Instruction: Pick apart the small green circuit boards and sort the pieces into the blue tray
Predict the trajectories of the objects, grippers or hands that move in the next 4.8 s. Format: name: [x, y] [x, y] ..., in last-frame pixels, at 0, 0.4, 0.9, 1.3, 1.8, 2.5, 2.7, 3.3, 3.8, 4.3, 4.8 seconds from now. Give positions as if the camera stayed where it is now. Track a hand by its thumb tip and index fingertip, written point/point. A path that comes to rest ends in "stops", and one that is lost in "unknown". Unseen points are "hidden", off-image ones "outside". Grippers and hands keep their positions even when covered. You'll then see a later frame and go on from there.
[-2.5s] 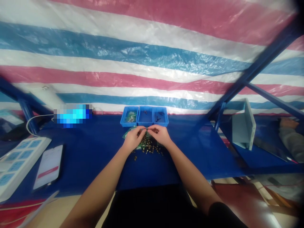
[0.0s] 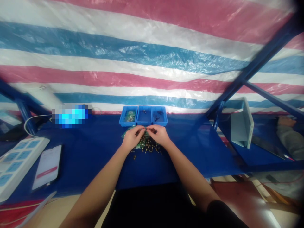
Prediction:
right hand: [148, 131]/[146, 129] [149, 131]/[146, 129] [148, 131]/[146, 129] [148, 131]/[146, 129] [149, 131]/[146, 129] [148, 131]/[146, 129] [148, 131]/[146, 129] [154, 124]/[154, 123] [154, 126]/[152, 125] [147, 139]/[145, 138] [149, 137]/[145, 137]

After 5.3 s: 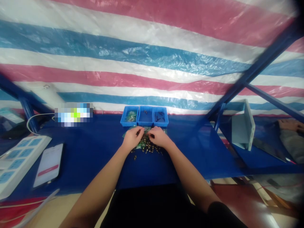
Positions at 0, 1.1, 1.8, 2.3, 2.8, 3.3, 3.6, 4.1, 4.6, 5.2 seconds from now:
right hand: [151, 137]/[148, 137] [150, 132]/[148, 129] stops

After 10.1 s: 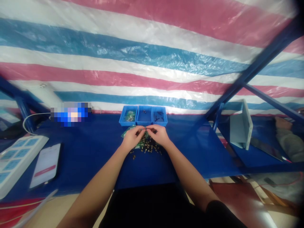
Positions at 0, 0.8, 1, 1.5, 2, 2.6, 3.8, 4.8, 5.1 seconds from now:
shiny green circuit board panel: hidden hidden hidden hidden [159, 134] [146, 129] stops
right hand: [148, 131]/[146, 128] [158, 121]/[158, 118] [157, 121]/[157, 118] [159, 132]/[160, 129] [159, 133]/[161, 132] [149, 129]/[153, 132] [150, 127]/[151, 128] [149, 128]/[151, 122] [148, 129]/[150, 126]

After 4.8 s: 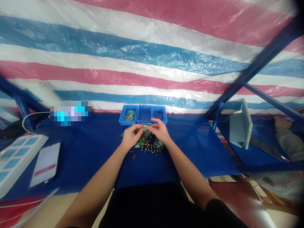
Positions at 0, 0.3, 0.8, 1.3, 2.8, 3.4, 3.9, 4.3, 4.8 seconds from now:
right hand: [148, 127]/[150, 121] [148, 128]/[150, 125] [149, 127]/[149, 128] [149, 126]/[149, 128] [149, 127]/[150, 127] [149, 127]/[149, 126] [149, 127]/[149, 127] [149, 126]/[151, 123] [149, 127]/[150, 128]

